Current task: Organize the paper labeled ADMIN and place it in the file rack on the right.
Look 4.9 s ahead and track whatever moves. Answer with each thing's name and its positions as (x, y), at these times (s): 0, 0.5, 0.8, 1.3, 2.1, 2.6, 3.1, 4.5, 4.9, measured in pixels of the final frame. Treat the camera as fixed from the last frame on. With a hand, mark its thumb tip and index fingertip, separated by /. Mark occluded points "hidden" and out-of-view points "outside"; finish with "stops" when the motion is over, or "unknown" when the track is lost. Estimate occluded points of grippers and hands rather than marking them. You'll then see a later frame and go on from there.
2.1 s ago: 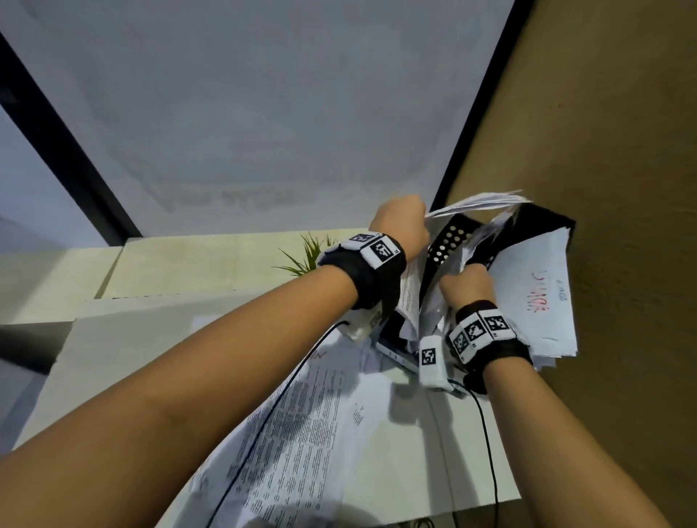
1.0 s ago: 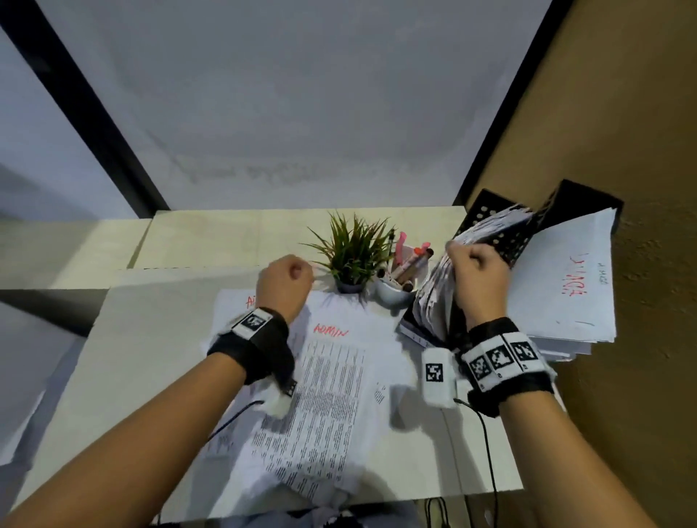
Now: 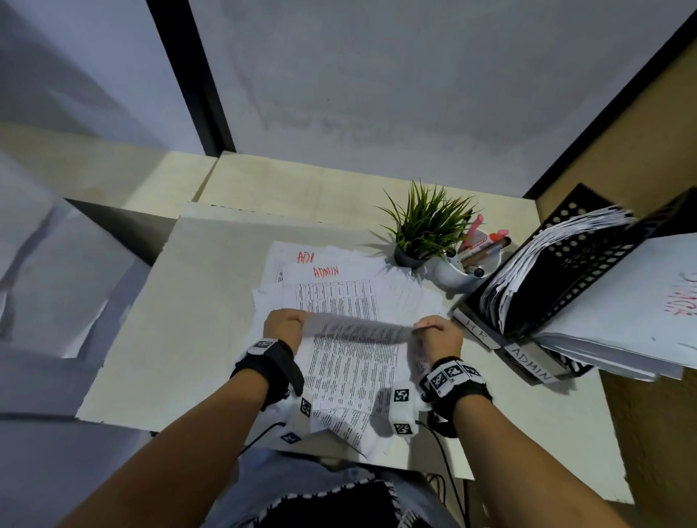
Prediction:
bundle of ADMIN text pages: (354, 365) (357, 363) (354, 359) (352, 358) (367, 371) (366, 368) (361, 334) (627, 241) outside
left hand: (295, 333)/(314, 327) (301, 317)/(307, 327) (302, 319)/(295, 322) (272, 304)/(290, 297) (333, 329)/(316, 325) (289, 293)/(294, 294) (303, 314)/(297, 305) (553, 239)/(564, 256) (664, 284)/outside
right hand: (423, 340)/(417, 332) (398, 337)/(406, 327) (405, 345)/(404, 334) (417, 338)/(417, 330) (415, 349)/(408, 346) (421, 344)/(414, 332) (402, 312)/(413, 298) outside (652, 339)/(663, 340)

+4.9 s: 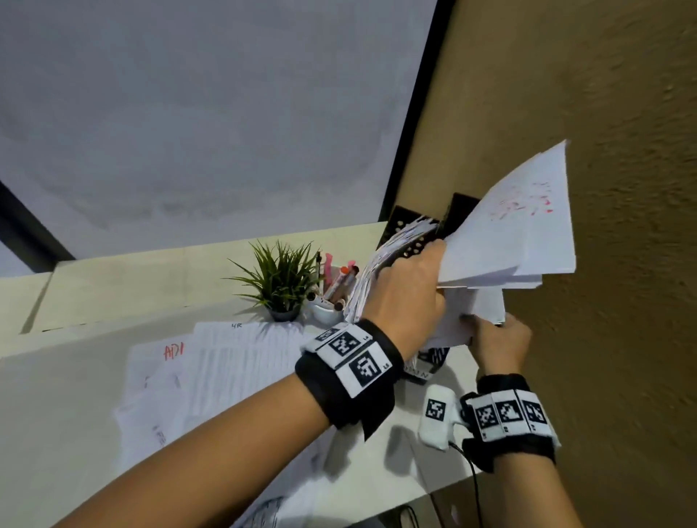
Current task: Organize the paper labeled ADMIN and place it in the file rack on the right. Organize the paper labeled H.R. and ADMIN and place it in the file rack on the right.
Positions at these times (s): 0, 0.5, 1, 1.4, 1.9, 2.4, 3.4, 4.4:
bundle of ADMIN text pages: (501, 234) (498, 211) (470, 269) (458, 272) (459, 276) (475, 280) stops
bundle of faintly printed H.R. papers: (234, 370) (234, 370) (234, 370) (234, 370) (234, 370) (234, 370) (242, 436) (234, 427)
left hand: (423, 284)/(447, 239) (423, 277)/(449, 213) (433, 318)/(448, 281) (430, 332)/(428, 290) (417, 327)/(421, 300) (257, 315)/(270, 293) (179, 458)/(201, 444) (181, 433)/(192, 432)
right hand: (463, 318)/(469, 316) (465, 311)/(470, 300) (464, 302)/(469, 294) (463, 311)/(460, 304) (467, 312)/(464, 304) (396, 284)/(392, 269) (291, 390)/(290, 387) (289, 404)/(287, 392)

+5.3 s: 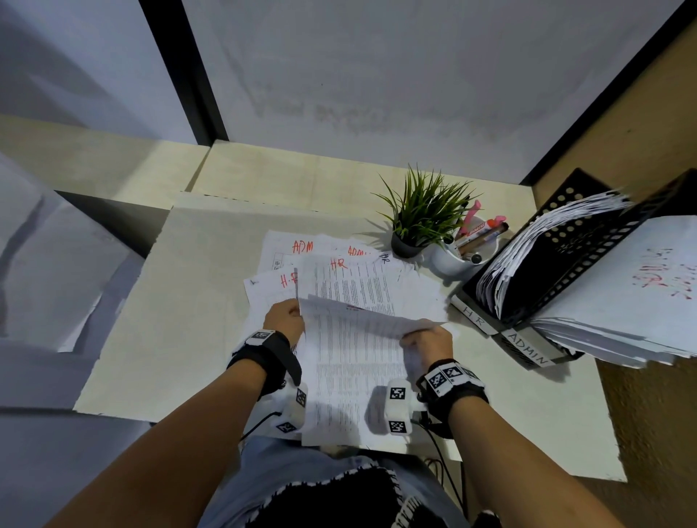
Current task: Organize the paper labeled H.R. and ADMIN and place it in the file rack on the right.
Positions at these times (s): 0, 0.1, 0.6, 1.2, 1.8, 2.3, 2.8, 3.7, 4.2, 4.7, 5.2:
bundle of faintly printed H.R. papers: (354, 359) (354, 354) (358, 343) (359, 357) (363, 346) (388, 266) (400, 281) (597, 206) (588, 216) (548, 225) (548, 225)
bundle of ADMIN table pages: hidden hidden hidden hidden (352, 353) (352, 353) (352, 353) (352, 353) (352, 353) (352, 353) (331, 321)
left hand: (294, 319)/(302, 321) (294, 315)/(303, 317) (305, 324)/(320, 316) (277, 310)/(269, 314) (305, 316)/(322, 314) (338, 274)/(333, 261) (337, 281)/(333, 291) (556, 190)/(550, 193) (552, 227)/(539, 232) (491, 203)/(497, 204) (273, 308)/(259, 320)
right hand: (404, 351)/(410, 336) (407, 346)/(407, 327) (418, 317)/(417, 313) (398, 343)/(402, 331) (413, 336)/(414, 324) (422, 285)/(425, 274) (403, 303)/(410, 294) (557, 265)/(549, 260) (540, 259)/(538, 253) (525, 240)/(542, 228) (386, 325)/(395, 325)

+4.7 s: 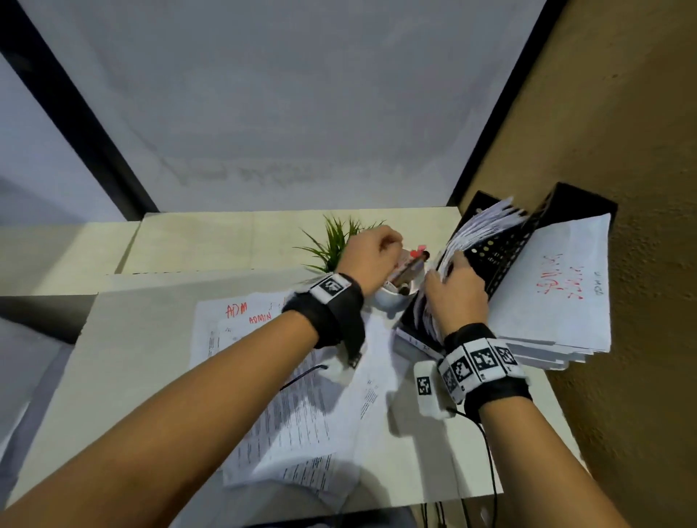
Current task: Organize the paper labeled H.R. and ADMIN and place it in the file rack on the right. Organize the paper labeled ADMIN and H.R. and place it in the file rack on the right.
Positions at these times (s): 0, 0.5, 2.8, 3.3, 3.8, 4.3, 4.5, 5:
bundle of ADMIN table pages: (289, 408) (273, 384) hidden (297, 411) (312, 376) (301, 309) (330, 327) (416, 298)
left hand: (395, 242)/(403, 241) (215, 380)/(202, 396) (220, 386)/(188, 380) (192, 381)/(213, 371) (227, 350)/(241, 349) (266, 326)/(261, 317) (278, 333)/(272, 319) (362, 302)/(332, 336)
right hand: (434, 270)/(449, 255) (333, 374)/(341, 372) unknown

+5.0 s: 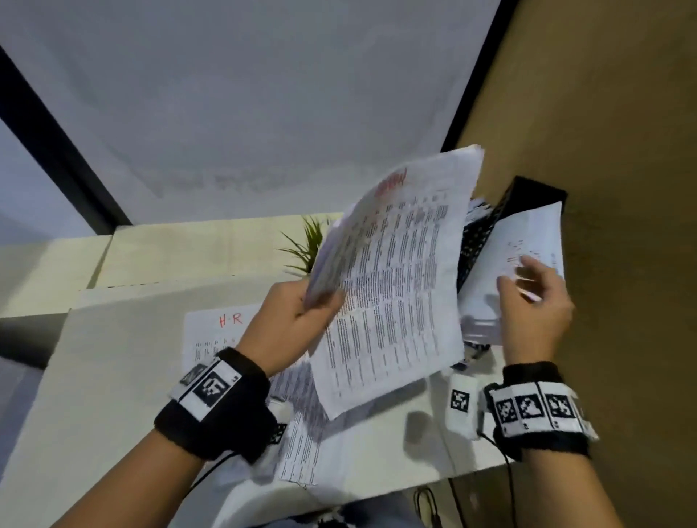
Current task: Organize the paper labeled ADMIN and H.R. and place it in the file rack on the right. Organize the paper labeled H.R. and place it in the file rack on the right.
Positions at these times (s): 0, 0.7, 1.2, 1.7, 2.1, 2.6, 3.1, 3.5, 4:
bundle of ADMIN table pages: (392, 283) (518, 195) (584, 239) (510, 255) (507, 257) (514, 270) stops
bundle of papers marked HR in red: (300, 425) (300, 425) (300, 425) (300, 425) (300, 425) (300, 425) (305, 398) (292, 392) (305, 397)
left hand: (342, 291)/(316, 323) (485, 204)/(495, 203) (501, 272)/(530, 222) (476, 304)/(476, 286) (469, 307)/(472, 287) (305, 303)/(314, 296) (257, 371)/(239, 366) (245, 371)/(243, 373) (220, 373)/(209, 369)
right hand: (500, 278)/(514, 259) (513, 299)/(518, 295) (563, 248)/(526, 263) (529, 291)/(535, 293) (526, 287)/(522, 283) (393, 285)/(394, 306) (348, 376)/(359, 372) (323, 363)/(342, 354) (339, 363)/(342, 352)

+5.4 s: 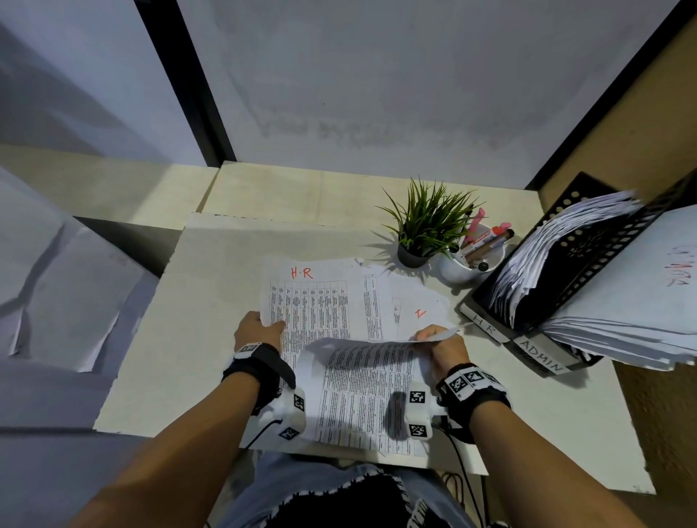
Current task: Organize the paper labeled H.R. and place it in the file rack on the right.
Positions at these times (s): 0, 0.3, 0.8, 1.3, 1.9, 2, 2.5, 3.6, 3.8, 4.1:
bundle of papers marked HR in red: (365, 376) (360, 359) (367, 366) (390, 379) (385, 358) (384, 367) (374, 310) (386, 267) (476, 213) (652, 172)
single table sheet marked H.R.: hidden (308, 289) (308, 289) (336, 317) (275, 297) (266, 292) (366, 306) (401, 262) (507, 206) (591, 181)
left hand: (280, 322)/(265, 321) (271, 322)/(284, 311) (306, 307)/(314, 322) (310, 327)/(290, 323) (231, 280)/(236, 281) (222, 275)/(229, 279) (321, 291)/(311, 285) (338, 277)/(336, 298) (377, 215)/(363, 241) (490, 168)/(482, 179)
right hand: (423, 349)/(420, 340) (419, 342)/(418, 333) (411, 341)/(414, 320) (445, 347)/(443, 342) (431, 348)/(436, 340) (430, 346)/(434, 342) (419, 287)/(407, 292) (419, 291)/(413, 278) (519, 226)/(562, 208) (522, 247)/(532, 262)

